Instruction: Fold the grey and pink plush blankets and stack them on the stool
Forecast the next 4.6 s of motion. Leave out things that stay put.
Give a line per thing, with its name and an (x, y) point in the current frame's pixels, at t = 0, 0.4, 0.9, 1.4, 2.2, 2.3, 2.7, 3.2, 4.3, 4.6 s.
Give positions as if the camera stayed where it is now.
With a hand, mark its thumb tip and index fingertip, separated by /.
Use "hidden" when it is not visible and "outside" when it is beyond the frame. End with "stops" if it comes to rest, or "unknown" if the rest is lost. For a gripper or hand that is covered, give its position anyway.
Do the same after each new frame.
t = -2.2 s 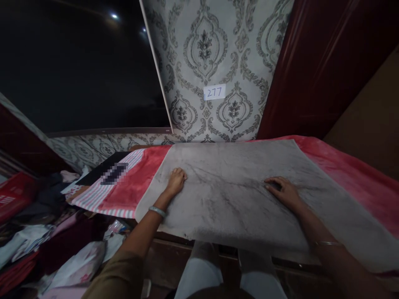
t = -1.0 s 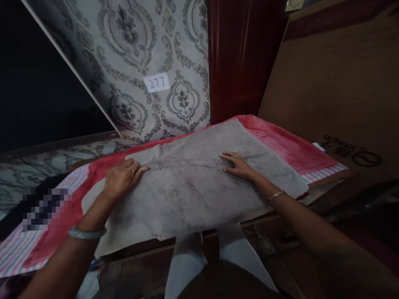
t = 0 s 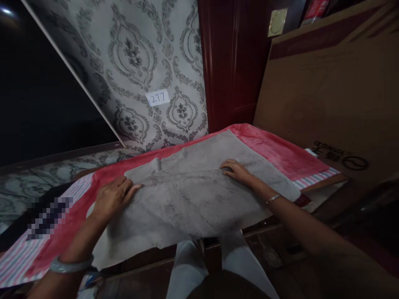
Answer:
grey plush blanket: (193, 184) (195, 184) (201, 194) (201, 199) (189, 173) (194, 180) (192, 181) (191, 179) stops
left hand: (139, 185)/(130, 191) (139, 186)/(130, 192) (148, 216)/(145, 210) (130, 227)/(133, 223) (16, 148)/outside (82, 142)/(65, 136) (145, 182)/(147, 171) (135, 209)/(135, 198) stops
right hand: (223, 173)/(219, 170) (222, 169)/(220, 171) (243, 174)/(241, 175) (249, 181)/(249, 180) unknown

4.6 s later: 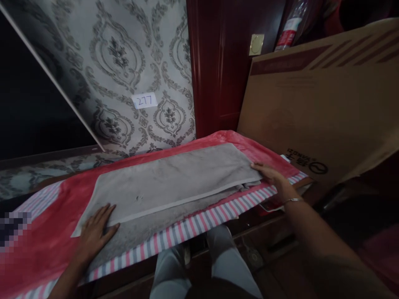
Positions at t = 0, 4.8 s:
grey plush blanket: (178, 184) (204, 185)
left hand: (115, 221)/(115, 206) (100, 223)/(99, 227)
right hand: (250, 166)/(249, 168) (226, 184)/(226, 175)

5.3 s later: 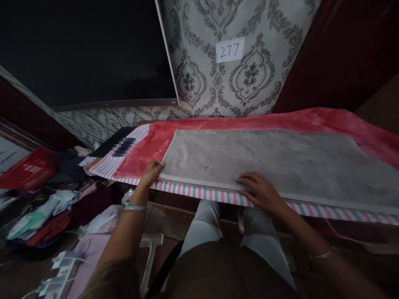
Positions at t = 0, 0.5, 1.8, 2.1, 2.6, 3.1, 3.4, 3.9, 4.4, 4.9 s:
grey plush blanket: (265, 162) (263, 162) (237, 153) (237, 153) (241, 157) (245, 159) (247, 153) (240, 155) stops
left hand: (168, 161)/(160, 165) (168, 163)/(165, 167) (221, 149)/(219, 138) (221, 152)/(220, 143) (219, 152)/(219, 143) (217, 154)/(218, 145) (216, 154)/(217, 145) (219, 152)/(218, 144) (221, 150)/(219, 142) (227, 153)/(225, 148)
right hand: (241, 189)/(235, 182) (247, 189)/(238, 187) (251, 181)/(250, 166) (331, 170)/(329, 158) (357, 143)/(354, 143) (337, 122)/(342, 122) (352, 115)/(351, 113) (350, 131)/(349, 138) (387, 171)/(383, 171) (397, 182)/outside

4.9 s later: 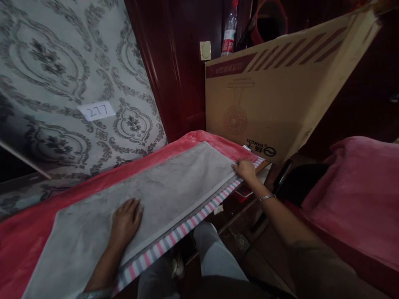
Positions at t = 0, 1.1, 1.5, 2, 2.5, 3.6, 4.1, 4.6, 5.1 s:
grey plush blanket: (157, 198) (160, 198) (159, 197) (160, 198) (155, 197) (155, 197) (159, 189) stops
left hand: (141, 209)/(140, 202) (169, 224)/(175, 225) (169, 223)/(175, 224) (174, 228)/(177, 229) (177, 195)/(174, 182) (205, 153)/(203, 148) (202, 139)/(201, 143) (204, 143)/(203, 145) (211, 156)/(209, 150)
right hand: (234, 165)/(237, 165) (240, 164)/(239, 167) (240, 164)/(240, 168) (241, 166)/(241, 168) (196, 173)/(195, 162) (214, 173)/(214, 163) (214, 173)/(214, 163) (214, 174)/(214, 163) (214, 171)/(215, 161)

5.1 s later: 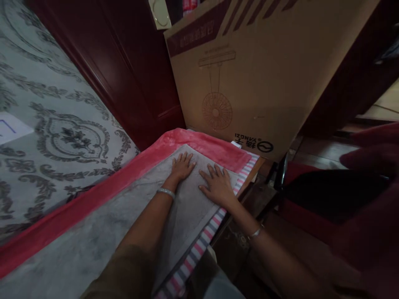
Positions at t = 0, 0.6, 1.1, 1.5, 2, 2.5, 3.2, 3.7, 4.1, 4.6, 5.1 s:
grey plush blanket: (118, 237) (118, 237) (122, 252) (119, 259) (114, 259) (120, 260) outside outside outside outside (116, 298)
left hand: (194, 163)/(191, 155) (176, 204)/(176, 188) (181, 220)/(180, 202) (184, 225)/(185, 205) (184, 224)/(184, 205) (186, 226)/(186, 205) (125, 295)/(127, 261) outside outside outside outside
right hand: (199, 186)/(200, 171) (210, 179)/(210, 170) (224, 173)/(225, 169) (226, 175)/(225, 172) (224, 175)/(227, 170) (227, 172)/(229, 170) (199, 190)/(198, 174) (168, 243)/(162, 223) (163, 256)/(159, 238) outside outside

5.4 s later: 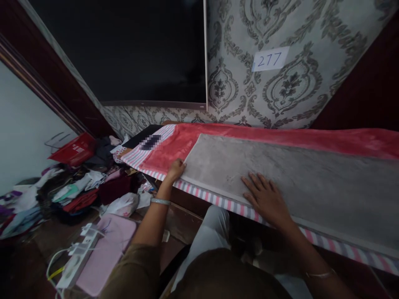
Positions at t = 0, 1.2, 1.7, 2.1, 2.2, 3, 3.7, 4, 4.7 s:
grey plush blanket: (293, 181) (282, 176) (278, 173) stops
left hand: (187, 163)/(184, 164) (199, 132)/(197, 132) (199, 132)/(198, 135) unknown
right hand: (244, 192)/(241, 179) (285, 174)/(284, 162) (289, 180)/(291, 169) (291, 174)/(290, 165) (295, 166)/(293, 159) (355, 154)/(363, 150) (329, 160)/(329, 155) (278, 194)/(273, 178) (254, 195)/(247, 179)

